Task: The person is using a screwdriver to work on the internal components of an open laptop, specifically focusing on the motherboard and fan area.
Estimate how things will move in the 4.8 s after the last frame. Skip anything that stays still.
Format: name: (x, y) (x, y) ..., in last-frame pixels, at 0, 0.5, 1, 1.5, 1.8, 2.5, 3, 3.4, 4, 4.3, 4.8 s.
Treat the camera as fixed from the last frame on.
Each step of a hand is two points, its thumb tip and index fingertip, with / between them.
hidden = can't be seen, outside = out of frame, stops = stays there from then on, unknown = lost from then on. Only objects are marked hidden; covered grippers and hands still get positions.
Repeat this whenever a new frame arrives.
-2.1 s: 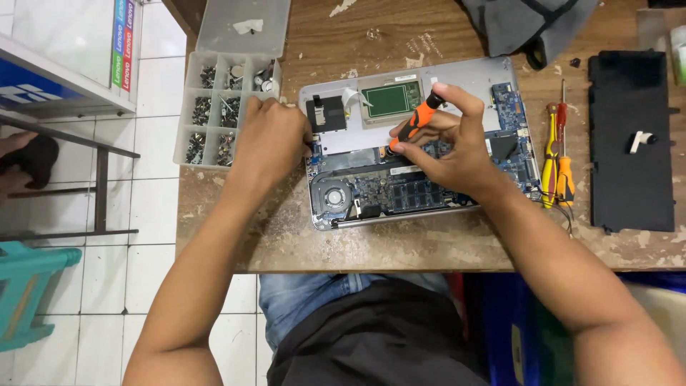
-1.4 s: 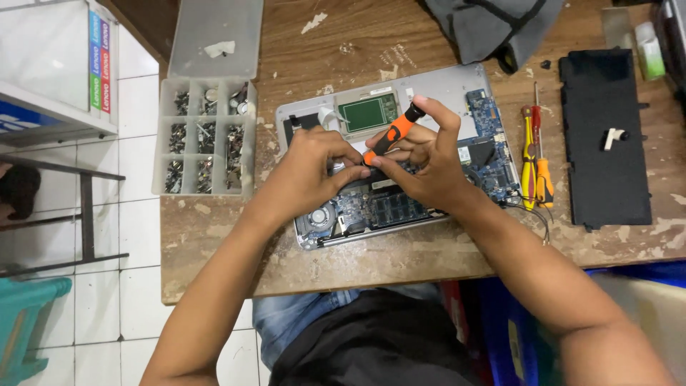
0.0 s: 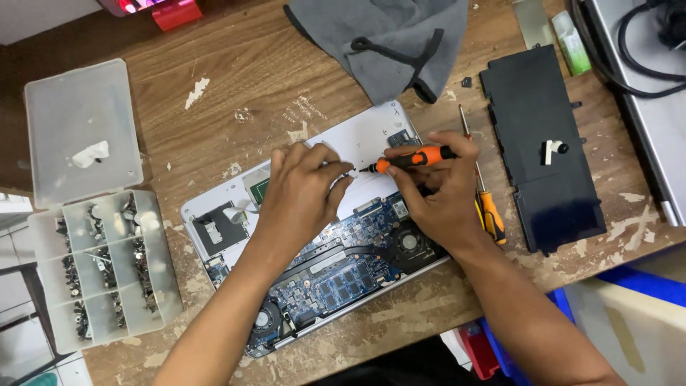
orange and black screwdriver: (416, 158) (414, 158) (399, 181) (276, 235) (229, 254) (246, 257) (253, 260) (254, 276) (258, 269) (266, 247) (267, 234)
left hand: (347, 180)/(349, 174) (356, 177)/(354, 171) (328, 209)/(331, 207) (222, 267)/(217, 262) (183, 276)/(185, 261) (199, 276)/(203, 265) (203, 281)/(201, 272) (202, 292)/(206, 282) (221, 319)/(192, 275) (199, 288)/(186, 310) (214, 285)/(215, 267)
right hand: (394, 168)/(433, 133) (392, 169)/(431, 134) (377, 194)/(429, 151) (258, 241)/(288, 211) (214, 252)/(237, 235) (233, 258)/(255, 240) (240, 260)/(263, 246) (236, 274)/(261, 269) (244, 266)/(265, 246) (253, 245)/(261, 206) (255, 234)/(253, 197)

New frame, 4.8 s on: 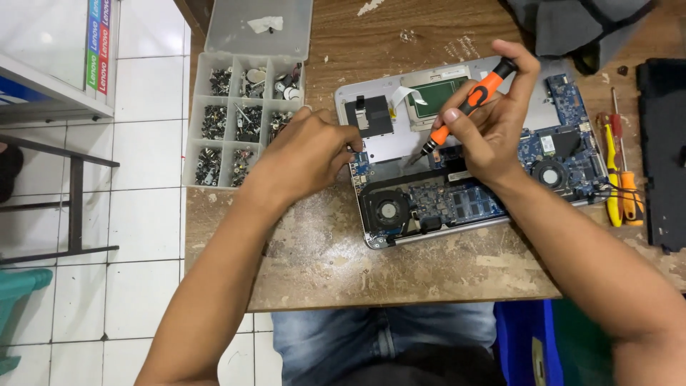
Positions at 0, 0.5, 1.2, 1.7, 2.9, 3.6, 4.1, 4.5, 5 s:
orange and black screwdriver: (468, 105) (402, 133) (397, 145) (386, 157) (365, 180) (369, 172) stops
left hand: (351, 168)/(355, 153) (357, 167)/(356, 159) (348, 175)/(350, 164) (348, 180)/(351, 163) (359, 125)/(368, 121) (378, 179)/(391, 130) (391, 177)/(386, 124) (392, 191)/(386, 125) (393, 191)/(390, 118)
right hand: (446, 108)/(490, 53) (374, 149)/(415, 89) (372, 170)/(415, 105) (366, 179)/(398, 126) (363, 193)/(368, 166) (367, 191)/(371, 155) (368, 190)/(370, 158) stops

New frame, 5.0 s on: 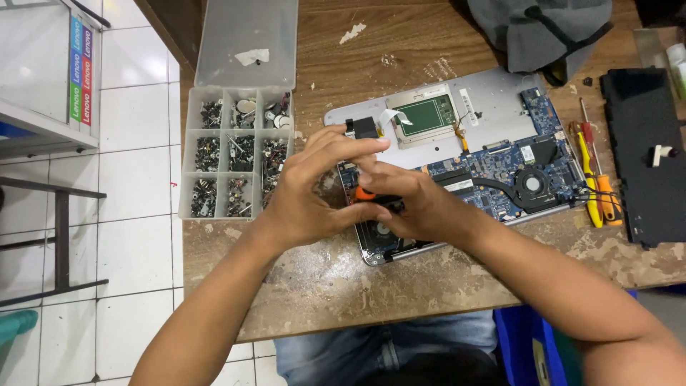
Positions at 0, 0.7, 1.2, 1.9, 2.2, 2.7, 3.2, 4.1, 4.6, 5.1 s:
orange and black screwdriver: (364, 193) (361, 188) (364, 192) (367, 195) (360, 203) (358, 205) (362, 202) (357, 209) (450, 170) (591, 114)
left hand: (390, 213)/(382, 147) (376, 198)/(375, 154) (334, 183)/(364, 140) (341, 192)/(354, 173) (341, 183)/(352, 171) (345, 209)/(365, 188) (344, 206)/(363, 189) (347, 199)/(352, 195) (397, 205)/(405, 195) (497, 162)/(497, 115)
right hand: (369, 210)/(368, 184) (356, 209)/(359, 177) (350, 214)/(366, 180) (357, 210)/(362, 179) (358, 214)/(354, 195) (359, 214)/(352, 194) (358, 216)/(355, 191) (356, 218)/(350, 200) (420, 193)/(471, 134) (560, 123)/(654, 89)

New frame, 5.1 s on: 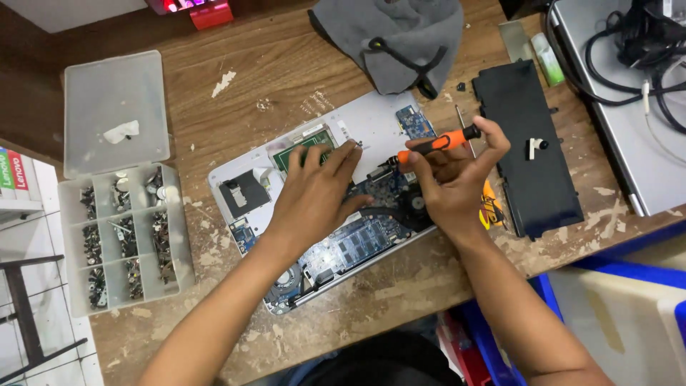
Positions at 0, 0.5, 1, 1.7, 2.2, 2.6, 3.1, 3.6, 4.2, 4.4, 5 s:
orange and black screwdriver: (433, 145) (427, 137) (426, 131) (420, 128) (409, 140) (338, 177) (257, 201) (266, 211) (266, 222) (271, 221) (401, 158)
left hand: (367, 199)/(358, 154) (367, 171)/(357, 139) (369, 167)/(362, 138) (371, 166)/(363, 131) (349, 169)/(350, 147) (282, 211)/(278, 206) (225, 233)/(215, 230) (231, 242)/(218, 241) (236, 244)/(226, 240) (235, 247)/(224, 246) (327, 189)/(318, 188)
right hand: (413, 154)/(475, 118) (410, 149)/(466, 107) (409, 141)/(458, 101) (402, 139)/(444, 101) (396, 152)/(439, 106) (323, 189)/(353, 144) (242, 207)/(259, 170) (251, 215)/(271, 182) (251, 222)/(270, 196) (258, 227)/(276, 195) (380, 163)/(423, 131)

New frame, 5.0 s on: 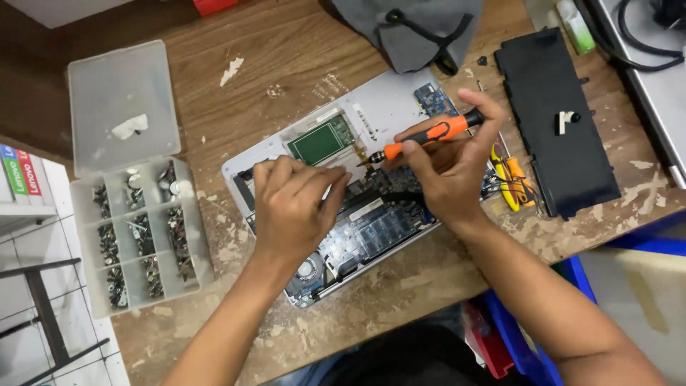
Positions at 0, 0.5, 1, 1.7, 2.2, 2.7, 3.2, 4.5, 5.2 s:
orange and black screwdriver: (431, 135) (456, 107) (446, 104) (442, 117) (406, 148) (325, 180) (264, 198) (267, 231) (255, 233)
left hand: (349, 174)/(340, 173) (371, 125)/(376, 111) (372, 120)/(378, 115) (386, 147)/(383, 138) (332, 187)/(335, 182) (283, 216)/(280, 204) (258, 245)/(249, 241) (245, 247)/(242, 254) (241, 242)/(246, 242)
right hand: (407, 142)/(455, 103) (435, 114)/(475, 80) (425, 112)/(464, 79) (428, 122)/(463, 88) (384, 157)/(426, 118) (304, 196)/(329, 143) (259, 213)/(256, 168) (272, 244)/(264, 209) (257, 243)/(250, 212)

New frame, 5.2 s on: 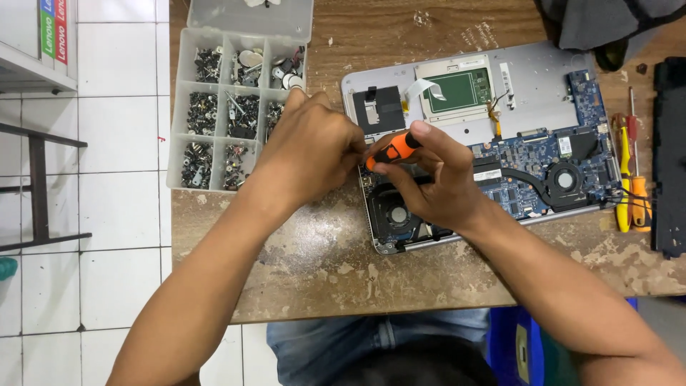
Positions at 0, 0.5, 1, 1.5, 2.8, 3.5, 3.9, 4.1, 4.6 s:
orange and black screwdriver: (394, 149) (384, 154) (375, 161) (381, 152) (364, 148) (373, 146) (374, 146) (377, 150) (374, 154)
left hand: (348, 160)/(354, 162) (345, 162)/(350, 163) (349, 161)/(349, 169) (363, 126)/(350, 139) (388, 149)/(398, 77) (380, 154)/(404, 87) (402, 156)/(403, 82) (384, 158)/(416, 89) (387, 198)/(412, 115)
right hand: (380, 164)/(415, 119) (369, 169)/(390, 129) (367, 175)/(373, 149) (374, 170)/(391, 136) (359, 165)/(368, 132) (366, 172)/(376, 131) (369, 159)/(380, 136) (368, 177)/(379, 141) (368, 185)/(373, 142)

